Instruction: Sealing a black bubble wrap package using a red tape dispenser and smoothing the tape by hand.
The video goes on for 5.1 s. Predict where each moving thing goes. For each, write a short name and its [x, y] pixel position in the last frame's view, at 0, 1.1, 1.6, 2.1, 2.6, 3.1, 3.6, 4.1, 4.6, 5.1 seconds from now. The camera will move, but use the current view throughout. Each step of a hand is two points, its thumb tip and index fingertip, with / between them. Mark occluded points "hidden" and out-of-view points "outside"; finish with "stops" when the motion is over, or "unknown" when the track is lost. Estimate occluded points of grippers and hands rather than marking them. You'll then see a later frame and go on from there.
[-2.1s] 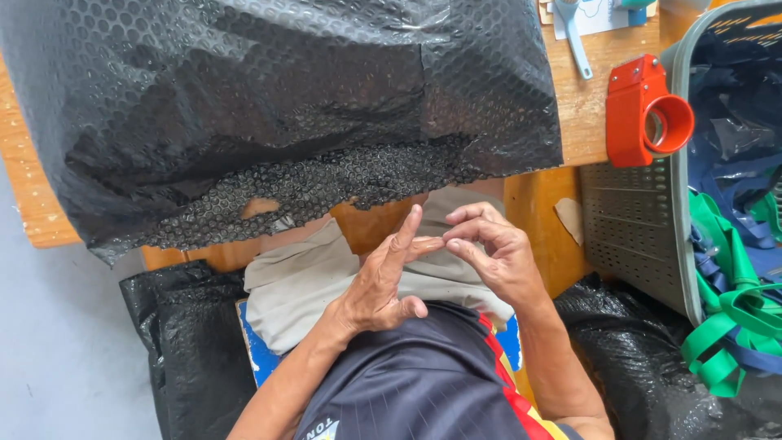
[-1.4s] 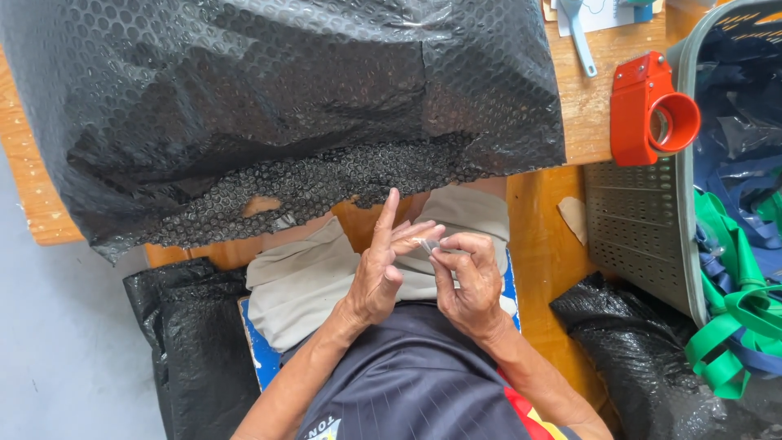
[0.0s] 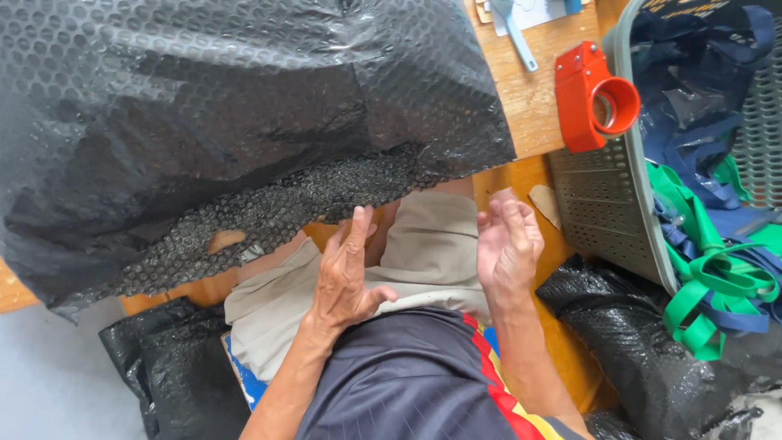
red tape dispenser: [591, 98] [591, 98] [594, 103] [436, 272] [382, 291] [377, 286] [376, 288] [374, 287] [373, 281] [381, 259]
piece of clear tape: [502, 198] hidden hidden hidden [505, 176] [505, 176] [505, 176] [505, 176] [505, 176] hidden
left hand: [398, 303]/[358, 208] [392, 279]/[363, 213] [396, 270]/[391, 226] [333, 255]/[365, 215] [342, 248]/[340, 227] [336, 252]/[326, 229] [327, 250]/[314, 226] [329, 252]/[311, 226] [331, 251]/[310, 225] [427, 338]/[454, 324]
right hand: [509, 201]/[510, 208] [569, 164]/[587, 175] [565, 125]/[598, 136] [443, 291]/[442, 282] [391, 312]/[399, 301] [373, 322]/[383, 295] [375, 322]/[389, 297] [374, 319]/[386, 297] [370, 313]/[384, 289] [389, 298]/[398, 289]

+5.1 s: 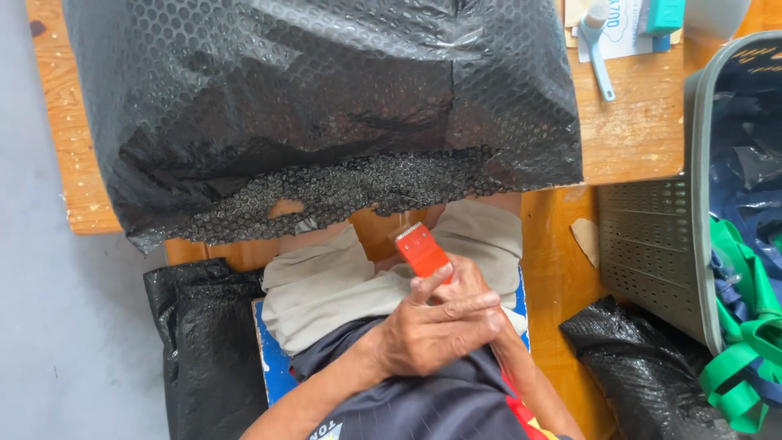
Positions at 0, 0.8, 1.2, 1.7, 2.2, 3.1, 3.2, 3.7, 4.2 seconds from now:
red tape dispenser: [424, 254] [672, 120] [670, 135] stops
piece of clear tape: hidden [460, 241] [453, 233] [432, 236] [432, 239] [513, 241] [549, 222] [606, 192] [622, 188]
left hand: [470, 332]/[498, 325] [397, 281]/[427, 210] [363, 268]/[422, 196] [353, 284]/[406, 199] [370, 293]/[401, 197] [374, 277]/[378, 186] [394, 276]/[382, 191] [395, 258]/[391, 201] [397, 247]/[400, 199]
right hand: [425, 293]/[434, 287] [637, 133]/[666, 143] [498, 233]/[504, 213] [438, 237]/[433, 232] [431, 241]/[435, 251] [509, 248]/[509, 258] [543, 226]/[538, 237] [611, 186]/[603, 202] [621, 189]/[604, 206]

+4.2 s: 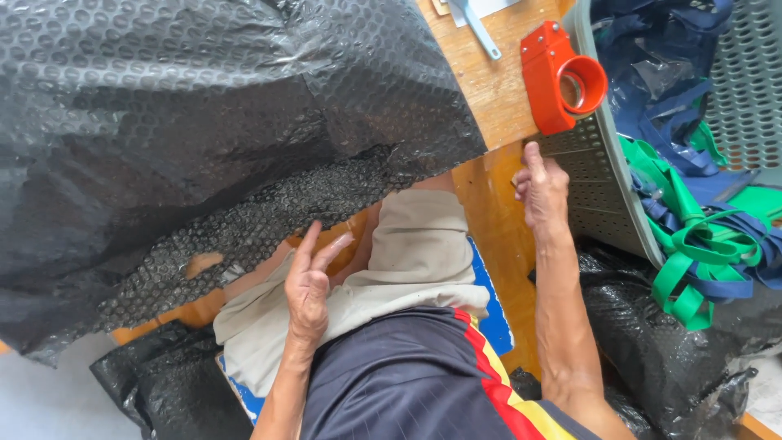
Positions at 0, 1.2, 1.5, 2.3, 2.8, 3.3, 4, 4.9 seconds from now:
red tape dispenser: [558, 79] [558, 79] [558, 79] [558, 79] [574, 97] [382, 286] [348, 309] [348, 302]
piece of clear tape: [529, 143] hidden hidden hidden hidden hidden [480, 175] [480, 175]
left hand: [318, 275]/[314, 220] [370, 299]/[348, 229] [363, 285]/[349, 230] [375, 283]/[360, 241] [360, 279]/[355, 246] [282, 275]/[297, 228] [310, 263]/[289, 241] [288, 259]/[262, 241]
right hand: [531, 142]/[524, 161] [389, 231]/[389, 235] [445, 197]/[445, 198] [605, 119]/[609, 108] [572, 103]/[588, 127] [392, 292]/[385, 282] [348, 325]/[359, 322] [359, 338]/[370, 310]

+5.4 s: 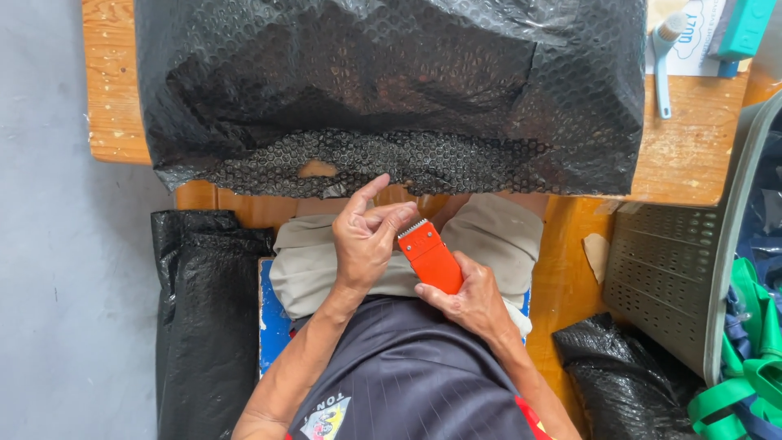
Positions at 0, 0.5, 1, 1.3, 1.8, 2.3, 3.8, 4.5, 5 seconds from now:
red tape dispenser: [430, 257] [441, 273] [609, 251] [716, 147] [722, 139] [721, 146] [721, 146] [721, 146] [727, 136]
piece of clear tape: [407, 218] [435, 227] [445, 217] [460, 217] [455, 203] [459, 206] [670, 222] [685, 206] hidden
left hand: [406, 209]/[385, 178] [439, 248]/[455, 232] [434, 235]/[424, 181] [450, 243]/[448, 194] [435, 213]/[444, 184] [398, 202]/[434, 178] [451, 253]/[446, 190] [451, 246]/[445, 188] [451, 243]/[446, 192]
right hand: [422, 288]/[441, 275] [423, 287]/[433, 281] [592, 266]/[627, 286] [688, 159]/[724, 173] [706, 160]/[749, 159] [470, 218]/[477, 191] [673, 223]/[696, 236] [668, 196]/[718, 207] [689, 153]/[728, 155]

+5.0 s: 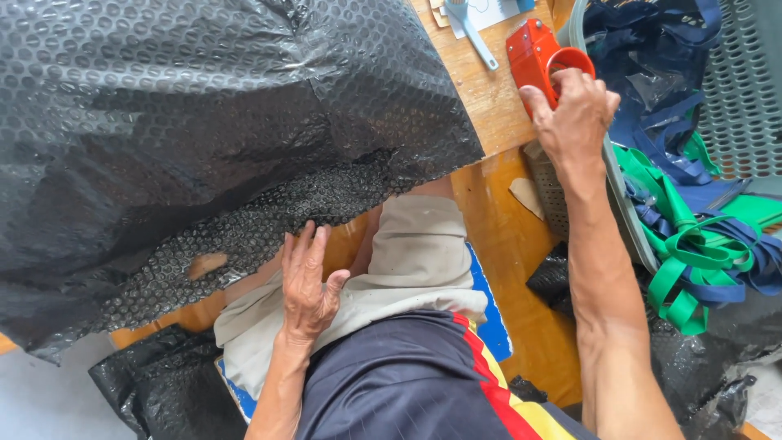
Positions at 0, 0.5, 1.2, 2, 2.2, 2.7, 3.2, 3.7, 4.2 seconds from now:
red tape dispenser: [542, 64] [523, 203] [352, 298] [346, 299] [346, 297] [347, 301] [347, 295] stops
left hand: [347, 275]/[320, 232] [315, 257]/[301, 231] [304, 259]/[288, 239] [300, 259]/[281, 242] [297, 260]/[278, 244] [295, 260]/[274, 243] [295, 257]/[273, 242] stops
right hand: [523, 90]/[555, 77] [521, 233]/[522, 199] [360, 324]/[365, 312] [356, 335]/[362, 305] [356, 332]/[362, 305] [356, 334]/[362, 307] [354, 331]/[360, 304] stops

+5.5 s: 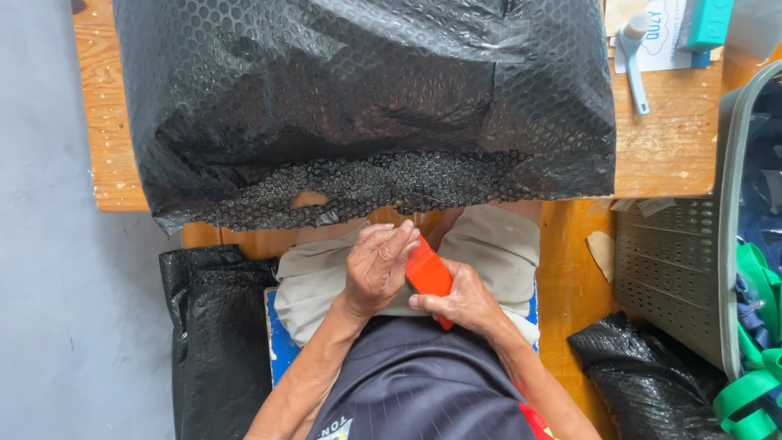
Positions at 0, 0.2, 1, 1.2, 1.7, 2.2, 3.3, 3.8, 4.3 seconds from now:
red tape dispenser: [429, 276] [429, 275] [422, 265] [425, 272] [420, 246] [626, 260] [688, 105] stops
piece of clear tape: hidden hidden hidden hidden hidden [424, 200] [436, 204] [440, 209] [446, 221]
left hand: [415, 243]/[410, 225] [415, 242]/[408, 221] [411, 240]/[410, 221] [410, 237]/[408, 219] [452, 280]/[461, 271] [368, 220]/[405, 188] [346, 209]/[410, 176] [332, 216]/[402, 177] [355, 232]/[419, 188]
right hand: [415, 302]/[424, 290] [414, 302]/[423, 290] [405, 296]/[420, 280] [409, 297]/[418, 286] [421, 270]/[430, 268] [601, 295]/[620, 255] [701, 134]/[721, 133] [437, 223]/[441, 215] [449, 223]/[448, 221]

